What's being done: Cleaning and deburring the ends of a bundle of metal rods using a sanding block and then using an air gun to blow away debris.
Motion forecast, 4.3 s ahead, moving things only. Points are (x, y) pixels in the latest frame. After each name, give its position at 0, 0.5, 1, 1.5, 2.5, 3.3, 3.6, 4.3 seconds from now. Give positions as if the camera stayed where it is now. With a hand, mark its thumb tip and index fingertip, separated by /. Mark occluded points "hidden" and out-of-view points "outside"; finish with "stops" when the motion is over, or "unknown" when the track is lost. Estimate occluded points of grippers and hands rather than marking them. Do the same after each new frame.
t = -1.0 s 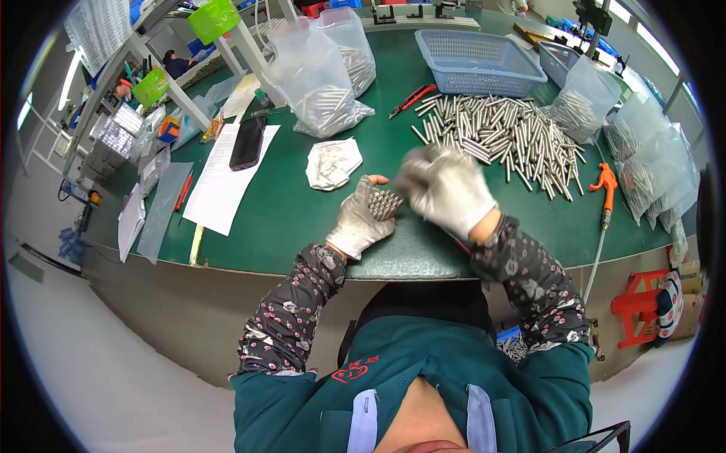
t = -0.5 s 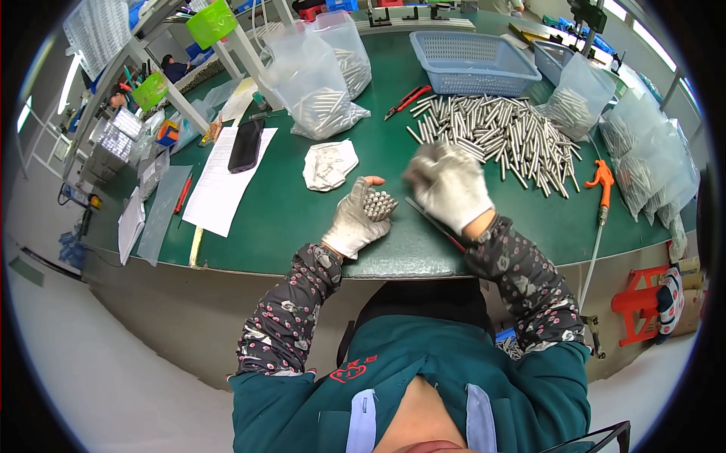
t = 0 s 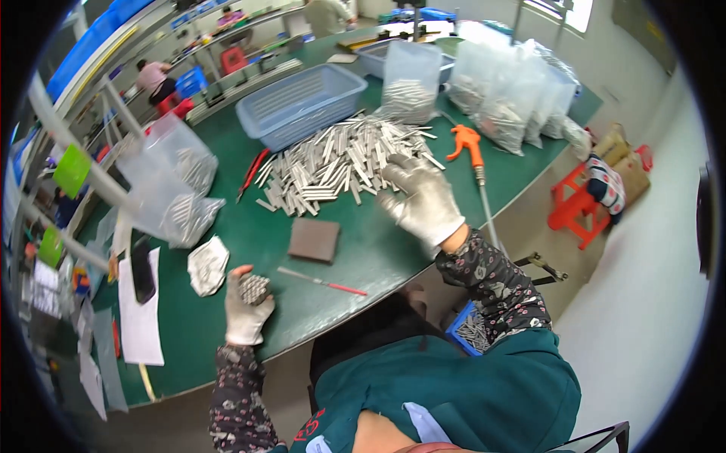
bundle of metal rods: (254, 289) (258, 287) (267, 283) (273, 281) stops
orange air gun: (467, 140) (473, 140) (506, 155) (387, 228) (351, 264) (343, 253) (346, 253) (374, 260)
left hand: (269, 299)/(252, 270) (273, 298)/(254, 268) (283, 295)/(264, 265) (282, 292)/(270, 275) (287, 296)/(275, 276) stops
right hand: (385, 202)/(387, 178) (480, 159)/(488, 159) (511, 180)/(475, 160) (407, 270)/(404, 252) (377, 284)/(376, 261) (369, 281)/(368, 259) (376, 280)/(374, 261) (400, 283)/(396, 263)

